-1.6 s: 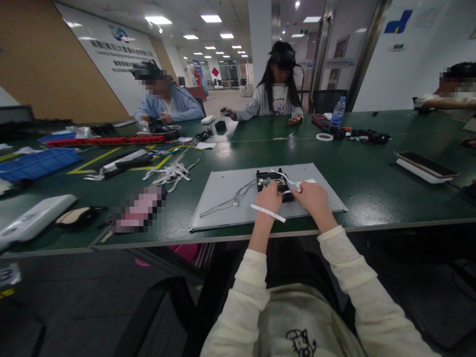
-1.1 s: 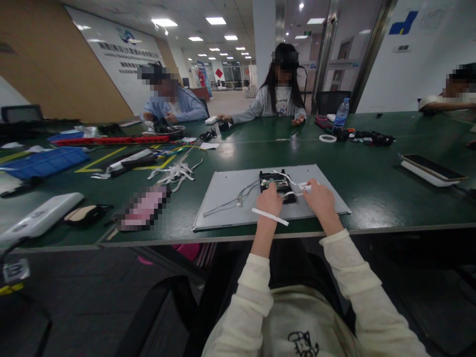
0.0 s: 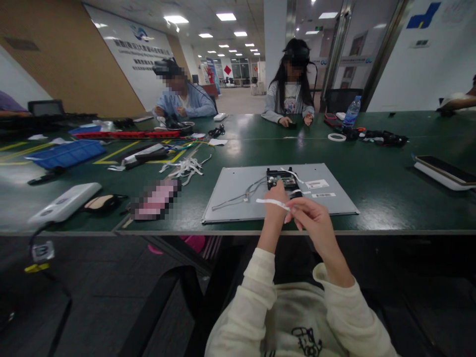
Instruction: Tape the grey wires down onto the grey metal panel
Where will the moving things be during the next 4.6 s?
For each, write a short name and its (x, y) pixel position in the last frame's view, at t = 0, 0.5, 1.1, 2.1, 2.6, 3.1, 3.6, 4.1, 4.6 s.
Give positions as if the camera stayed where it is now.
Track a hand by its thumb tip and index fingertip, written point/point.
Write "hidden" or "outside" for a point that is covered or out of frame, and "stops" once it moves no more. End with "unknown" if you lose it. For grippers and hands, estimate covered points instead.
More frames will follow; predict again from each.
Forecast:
white tape strip: (274, 202) (264, 171) (254, 188) (256, 188) (257, 190) (255, 189) stops
left hand: (283, 190)/(282, 189) (260, 190)/(262, 186) (247, 198)/(249, 191) (251, 185)/(253, 180) (254, 187)/(252, 182) (256, 191)/(257, 183) (253, 189)/(250, 175) (234, 183)/(232, 169) (233, 183)/(230, 169)
right hand: (292, 208)/(287, 207) (272, 180)/(268, 178) (261, 192)/(256, 190) (262, 194)/(259, 188) (264, 194)/(260, 190) (262, 196)/(256, 194) (259, 198)/(255, 196) (255, 221)/(249, 207) (291, 219)/(282, 197)

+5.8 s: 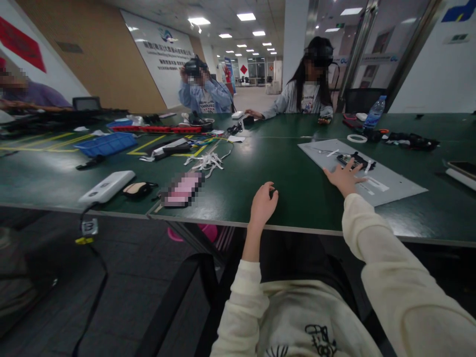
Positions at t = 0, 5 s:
grey metal panel: (357, 171) (381, 173)
black-framed circuit board with grey wires: (356, 162) (372, 162)
left hand: (277, 191)/(276, 184) (282, 197)/(284, 191)
right hand: (327, 167)/(339, 166) (393, 159)/(390, 159)

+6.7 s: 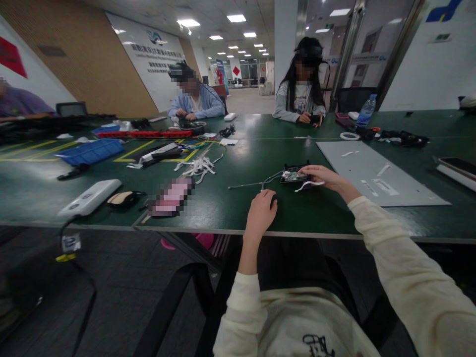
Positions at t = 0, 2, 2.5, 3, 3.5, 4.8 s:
black-framed circuit board with grey wires: (296, 176) (276, 178) stops
white tape strip: (350, 153) (350, 153) (350, 153) (350, 153) (350, 153) (340, 154)
white tape strip: (383, 171) hidden (296, 149) (254, 181) (253, 181) (258, 185)
white tape strip: (309, 183) (295, 191) stops
left hand: (275, 200)/(279, 194) (278, 171)/(274, 174) stops

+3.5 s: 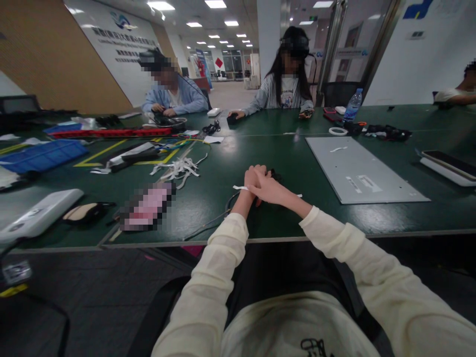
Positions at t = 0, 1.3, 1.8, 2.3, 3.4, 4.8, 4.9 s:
grey metal panel: (360, 170) (360, 170) (360, 170) (360, 170) (362, 172) (338, 176) (334, 177)
white tape strip: (338, 149) (334, 153) (293, 142) (244, 189) (233, 203) (233, 208) (232, 208)
white tape strip: (242, 187) (248, 190) (250, 191) (241, 195) (228, 211) (229, 217) (229, 217)
white tape strip: (297, 195) (297, 195) (297, 195) (297, 195) (297, 195) (289, 193) (288, 193)
left hand: (270, 173)/(266, 175) (269, 172)/(265, 176) (270, 172)/(266, 175) (271, 173)/(268, 175) (274, 185)/(265, 169) (274, 194)/(268, 167) (274, 193)/(268, 167)
right hand: (246, 188)/(251, 169) (342, 146)/(341, 144) (306, 141)/(305, 143) (245, 193)/(245, 186) (314, 168)/(323, 165) (301, 188)/(298, 178) (301, 191)/(296, 179)

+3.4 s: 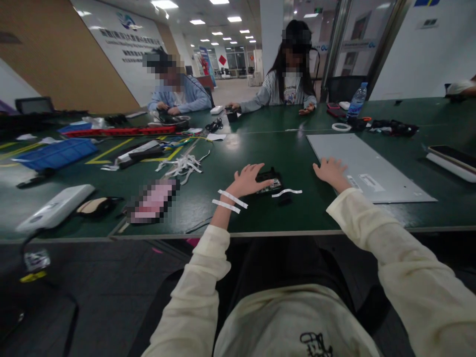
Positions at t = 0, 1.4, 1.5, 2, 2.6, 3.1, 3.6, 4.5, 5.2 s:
grey metal panel: (363, 168) (337, 172) (334, 173) (314, 176) (311, 176) (311, 176) (310, 176) (282, 188) (283, 190)
black-framed circuit board with grey wires: (267, 182) (271, 177) (271, 177) (272, 175) (271, 178) (269, 179) (270, 179) (284, 177) (282, 179)
white tape strip: (233, 198) (233, 203) (232, 203) (231, 203) (232, 203) (232, 204) (231, 206) (244, 189) (218, 207)
white tape strip: (226, 205) (226, 209) (226, 209) (225, 209) (226, 210) (226, 210) (225, 212) (238, 194) (210, 216)
white tape strip: (287, 191) (287, 188) (286, 188) (286, 189) (283, 192) (330, 142) (335, 145) (308, 147) (306, 148)
left hand: (272, 181)/(265, 165) (273, 189)/(267, 163) (273, 189)/(267, 163) (272, 189)/(267, 162) (272, 192)/(268, 165) (272, 193)/(267, 166) (271, 193)/(266, 165) (284, 189)/(282, 164) (260, 187)/(251, 169)
right hand: (315, 164)/(324, 161) (300, 184)/(298, 174) (300, 186)/(295, 175) (298, 195)/(286, 182) (287, 193)/(293, 197) (320, 153)/(323, 150) (325, 159)/(331, 153) (303, 163)/(302, 152) (300, 166)/(299, 152)

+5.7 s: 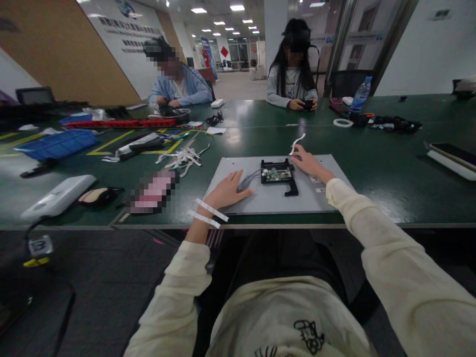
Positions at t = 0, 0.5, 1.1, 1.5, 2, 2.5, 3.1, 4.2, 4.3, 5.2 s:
white tape strip: (212, 209) (244, 197) (245, 204) (243, 205) (262, 213) (268, 215) (268, 210) (260, 216) (261, 216) (287, 157)
white tape strip: (204, 218) (238, 204) (237, 210) (235, 212) (253, 221) (260, 223) (262, 220) (259, 226) stops
white tape strip: (297, 142) (296, 150) (281, 172) (289, 178) (293, 180) (296, 183) stops
left hand: (253, 191)/(243, 170) (282, 187)/(277, 167) (272, 179)/(281, 166) (284, 170)/(284, 181) (288, 179)/(285, 187) (289, 182)/(285, 187) (289, 185)/(284, 189) (280, 187)/(278, 188) stops
right hand: (292, 160)/(291, 147) (300, 152)/(300, 157) (294, 178)/(293, 181) (297, 184)/(293, 188) (296, 177)/(303, 185) (300, 179)/(306, 187) (301, 185)/(308, 188) (275, 226)/(275, 217) (276, 226)/(277, 216) (293, 158)/(292, 157)

